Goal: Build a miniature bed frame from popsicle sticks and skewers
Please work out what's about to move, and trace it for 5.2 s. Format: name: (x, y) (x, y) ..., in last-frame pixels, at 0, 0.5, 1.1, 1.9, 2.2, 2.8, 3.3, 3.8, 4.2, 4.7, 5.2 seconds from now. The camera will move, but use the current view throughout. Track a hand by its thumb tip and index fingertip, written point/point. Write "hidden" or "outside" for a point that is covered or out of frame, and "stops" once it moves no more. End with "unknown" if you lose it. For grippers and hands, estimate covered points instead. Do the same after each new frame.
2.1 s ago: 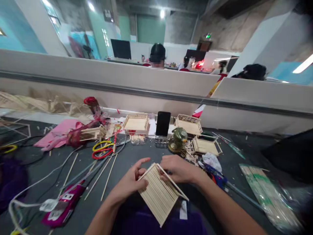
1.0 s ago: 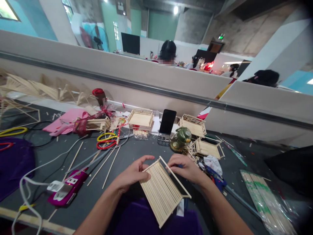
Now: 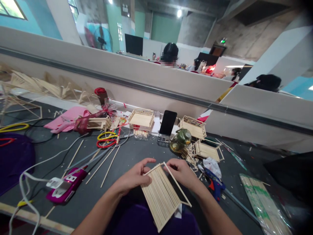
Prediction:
miniature wooden stick bed frame with a single rail: (162, 194) (159, 184) (160, 172) (158, 173) (157, 173) (158, 174) (158, 176) (159, 177) stops
left hand: (151, 183)/(157, 162) (148, 174)/(151, 157) (158, 179)/(151, 155) (158, 182)/(153, 159) (159, 180)/(154, 160) (159, 181)/(154, 160) (161, 183)/(154, 161) (162, 184)/(156, 161) (162, 185)/(156, 162) (157, 181)/(154, 162) (161, 186)/(156, 164)
right hand: (165, 166)/(167, 174) (211, 166)/(209, 169) (167, 162)/(162, 162) (163, 163)/(158, 162) (162, 164)/(158, 165) (163, 165)/(160, 166) (164, 167)/(161, 167) (165, 167)/(162, 168) (165, 168)/(162, 169) (166, 167)/(162, 169) (166, 170)/(164, 169)

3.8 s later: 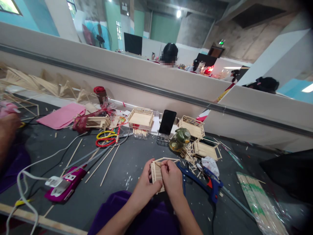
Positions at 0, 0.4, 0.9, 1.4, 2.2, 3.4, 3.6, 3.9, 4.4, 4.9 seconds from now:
left hand: (162, 182)/(155, 160) (162, 183)/(156, 160) (157, 179)/(154, 160) (161, 184)/(156, 163) (159, 183)/(153, 162) (142, 215)/(143, 202) (141, 214)/(140, 210) (143, 206)/(139, 209) (143, 147)/(143, 143) (149, 156)/(148, 153)

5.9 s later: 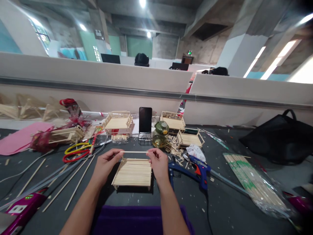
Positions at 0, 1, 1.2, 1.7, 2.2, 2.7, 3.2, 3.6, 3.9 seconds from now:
miniature wooden stick bed frame with a single rail: (133, 172) (134, 172) (135, 172) (134, 171) (135, 163) stops
left hand: (124, 154)/(124, 152) (122, 159)/(124, 158) (125, 161)/(123, 157) (128, 162)/(127, 155) (126, 157)/(126, 155) (103, 151)/(103, 149) (106, 149)/(108, 148) (102, 150)/(102, 148) (100, 150)/(87, 147)
right hand: (149, 152)/(148, 152) (156, 158)/(155, 162) (158, 155)/(157, 162) (156, 152)/(156, 159) (154, 154)/(153, 159) (161, 151)/(160, 149) (153, 154)/(151, 150) (150, 157)/(147, 151) (149, 154)/(145, 155)

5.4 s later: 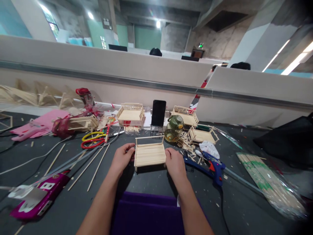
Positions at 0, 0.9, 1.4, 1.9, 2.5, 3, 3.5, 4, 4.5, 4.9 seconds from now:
left hand: (136, 148)/(136, 145) (136, 144)/(135, 142) (137, 146)/(137, 143) (135, 145)/(135, 142) (135, 146)/(134, 144) (131, 144)/(131, 143) (113, 140)/(119, 145) (125, 143)/(124, 141) (128, 144)/(126, 142) (132, 145)/(130, 144)
right hand: (168, 152)/(164, 153) (166, 150)/(161, 150) (164, 152)/(160, 152) (162, 151)/(159, 150) (160, 151)/(159, 149) (162, 150)/(161, 148) (171, 145)/(167, 148) (164, 148)/(161, 148) (167, 148)/(165, 149) (165, 149)/(162, 151)

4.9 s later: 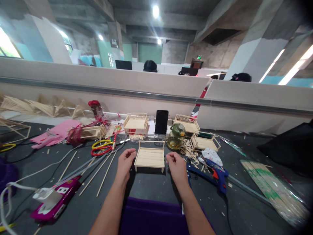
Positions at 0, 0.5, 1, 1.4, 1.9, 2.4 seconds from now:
left hand: (138, 152)/(136, 150) (138, 152)/(136, 151) (121, 146)/(121, 146) (120, 147)/(118, 148) (126, 151)/(121, 148) (135, 150)/(131, 148)

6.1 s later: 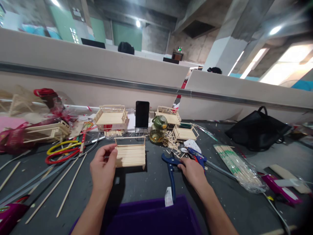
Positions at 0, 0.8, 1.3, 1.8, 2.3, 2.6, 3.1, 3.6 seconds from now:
small wooden stick offcut: hidden hidden hidden hidden hidden (161, 146) (135, 155) (149, 143)
left hand: (117, 150)/(116, 146) (120, 150)/(119, 148) (116, 150)/(116, 147) (119, 150)/(119, 147) (124, 152)/(126, 148) (124, 152)/(126, 149) (135, 154)/(135, 153) (134, 154)/(131, 148)
right hand: (181, 165)/(181, 166) (167, 146)/(166, 147) (166, 144)/(166, 145) (165, 145)/(166, 147) (166, 146)/(164, 147) (163, 147)/(162, 150) (136, 154)/(139, 158) (148, 142)/(150, 137)

